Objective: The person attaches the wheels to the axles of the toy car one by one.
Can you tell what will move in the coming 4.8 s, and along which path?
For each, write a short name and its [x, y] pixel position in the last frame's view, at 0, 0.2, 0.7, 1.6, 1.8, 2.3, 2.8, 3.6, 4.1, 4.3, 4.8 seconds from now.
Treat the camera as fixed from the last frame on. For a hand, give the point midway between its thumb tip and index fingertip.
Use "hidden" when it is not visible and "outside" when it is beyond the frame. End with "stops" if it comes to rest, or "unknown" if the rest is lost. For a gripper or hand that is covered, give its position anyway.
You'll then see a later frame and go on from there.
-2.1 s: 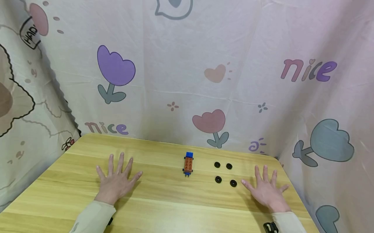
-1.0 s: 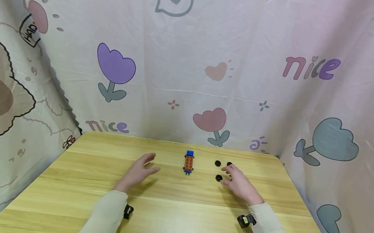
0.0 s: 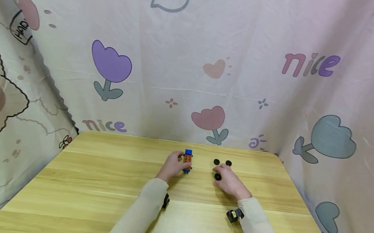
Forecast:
black toy wheel: [218, 177] [218, 177] [218, 177] [214, 170] [213, 169] [206, 168] [199, 170] stops
left hand: [183, 159] [183, 159] [185, 162] [185, 159] [185, 159] [184, 163] [185, 164] [187, 166] stops
right hand: [210, 178] [211, 178] [212, 179] [210, 172] [208, 171] [201, 171] [194, 173] [191, 175] [190, 174] [192, 171] [193, 172]

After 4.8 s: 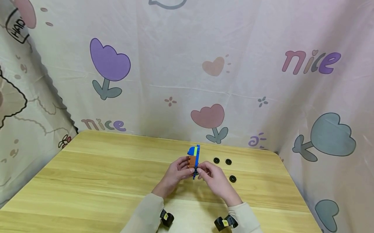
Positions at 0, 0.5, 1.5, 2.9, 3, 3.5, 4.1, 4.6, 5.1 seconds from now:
blue and orange toy car: [194, 161] [194, 161] [193, 163] [188, 169] [188, 169] [189, 171] [188, 172] [190, 173] [190, 175]
black toy wheel: [196, 171] [196, 172] [196, 173] [191, 179] [191, 179] [192, 181] [191, 182] [192, 183] [193, 185]
black toy wheel: [233, 179] [233, 179] [233, 179] [233, 179] [233, 179] [233, 178] [230, 175] [224, 173] [221, 171]
right hand: [193, 171] [193, 171] [193, 174] [230, 178] [230, 179] [228, 180] [226, 177] [220, 176] [216, 173]

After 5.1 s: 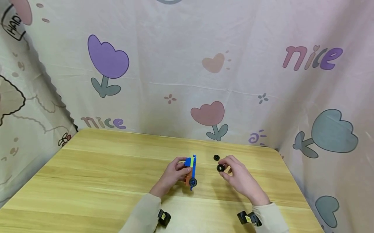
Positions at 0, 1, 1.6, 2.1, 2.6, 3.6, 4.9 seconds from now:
black toy wheel: [221, 168] [207, 169] [201, 167] [201, 167] [200, 167] stops
right hand: [216, 171] [202, 171] [196, 170] [196, 169] [195, 171] [195, 168] [195, 167]

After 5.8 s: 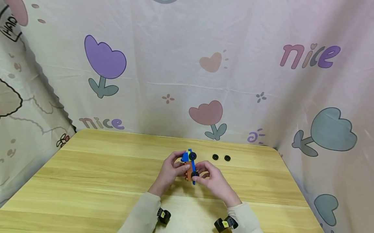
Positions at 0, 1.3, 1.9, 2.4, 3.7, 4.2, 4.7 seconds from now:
black toy wheel: [195, 175] [200, 171] [199, 171] [201, 169] [197, 162] stops
left hand: [185, 160] [181, 162] [178, 163] [182, 165] [184, 174] [184, 176] [185, 169]
right hand: [190, 173] [194, 175] [193, 174] [196, 171] [199, 166] [198, 166] [194, 166]

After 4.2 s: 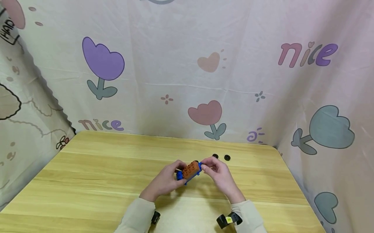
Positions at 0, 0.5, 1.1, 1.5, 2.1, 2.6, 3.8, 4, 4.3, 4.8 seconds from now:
left hand: [184, 176] [184, 170] [183, 168] [181, 169] [183, 171] stops
right hand: [198, 166] [193, 166] [190, 166] [197, 167] [215, 157] [212, 157] [211, 159] [210, 159] [208, 160] [206, 163]

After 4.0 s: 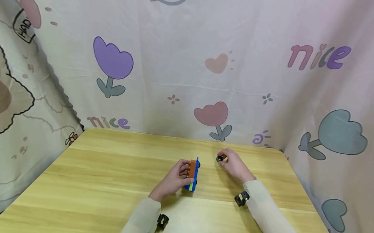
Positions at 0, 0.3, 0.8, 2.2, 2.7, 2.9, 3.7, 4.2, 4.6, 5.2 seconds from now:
black toy wheel: [219, 159] [217, 160] [216, 162] [204, 168] [200, 168] stops
right hand: [215, 160] [213, 161] [211, 164] [199, 170] [195, 170] stops

